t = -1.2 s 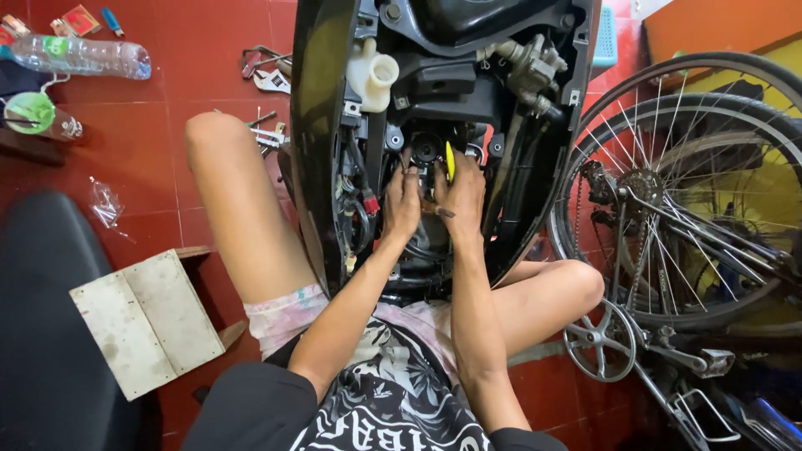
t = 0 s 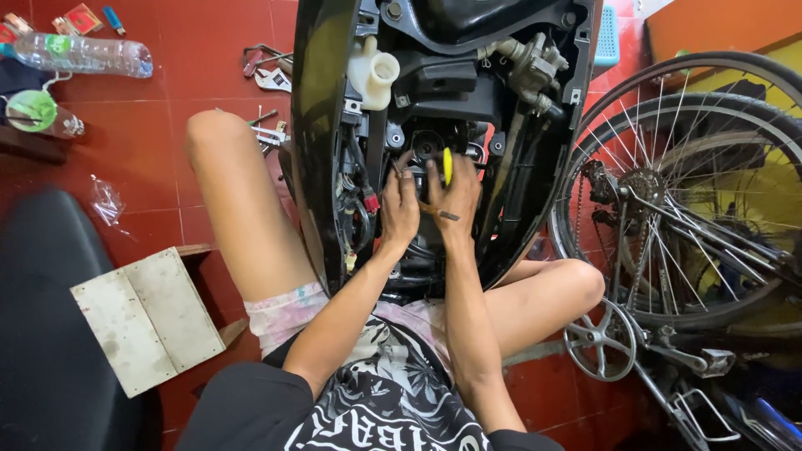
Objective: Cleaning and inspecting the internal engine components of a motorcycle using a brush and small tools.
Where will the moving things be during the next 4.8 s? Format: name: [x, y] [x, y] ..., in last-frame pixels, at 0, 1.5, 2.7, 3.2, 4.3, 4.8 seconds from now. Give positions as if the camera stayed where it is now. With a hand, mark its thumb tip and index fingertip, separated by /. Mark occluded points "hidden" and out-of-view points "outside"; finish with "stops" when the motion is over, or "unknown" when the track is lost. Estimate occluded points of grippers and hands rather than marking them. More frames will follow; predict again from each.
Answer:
yellow-handled screwdriver: [447, 167] [428, 190] [445, 186] [458, 211] [472, 198] [478, 203]
small wooden-handled brush: [435, 210] [439, 221] [442, 226] [428, 236] [437, 233] [436, 230]
small metal carburetor part: hidden [434, 170] [435, 174] [444, 188] [443, 196] [446, 198]
left hand: [407, 172]/[411, 150] [423, 177]/[427, 178] [426, 184]/[430, 175] [440, 199]/[456, 168] [434, 189]/[435, 214] [431, 187]/[434, 213]
right hand: [433, 164]/[438, 158] [423, 199]/[428, 165] [436, 191]/[437, 166] [434, 212]/[439, 200] [457, 184]/[445, 199] [473, 190]/[444, 191]

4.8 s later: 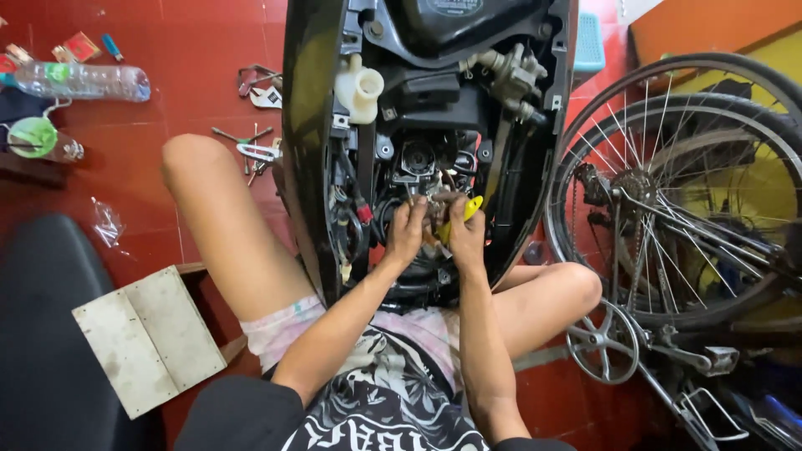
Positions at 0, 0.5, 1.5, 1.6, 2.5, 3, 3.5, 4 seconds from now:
yellow-handled screwdriver: [470, 209] [473, 211] [461, 223] [474, 218] [463, 215] [518, 185] [477, 206] [445, 219]
small wooden-handled brush: [430, 237] [432, 239] [277, 253] [107, 241] [316, 212] [427, 197] [388, 196] [397, 211]
small metal carburetor part: [439, 205] [437, 202] [436, 216] [452, 211] [444, 209] [491, 185] [437, 199] [427, 203]
left hand: [423, 195]/[427, 220] [411, 199]/[432, 211] [310, 213]/[309, 197] [130, 223]/[139, 215] [176, 242]/[163, 247] [442, 200]/[449, 182] [409, 190]/[415, 174] [430, 211]/[423, 191]
right hand: [464, 196]/[436, 199] [456, 200]/[443, 196] [439, 211]/[427, 204] [456, 207]/[444, 200] [445, 204]/[433, 200] [513, 174]/[481, 170] [451, 190]/[446, 187] [434, 212]/[430, 194]

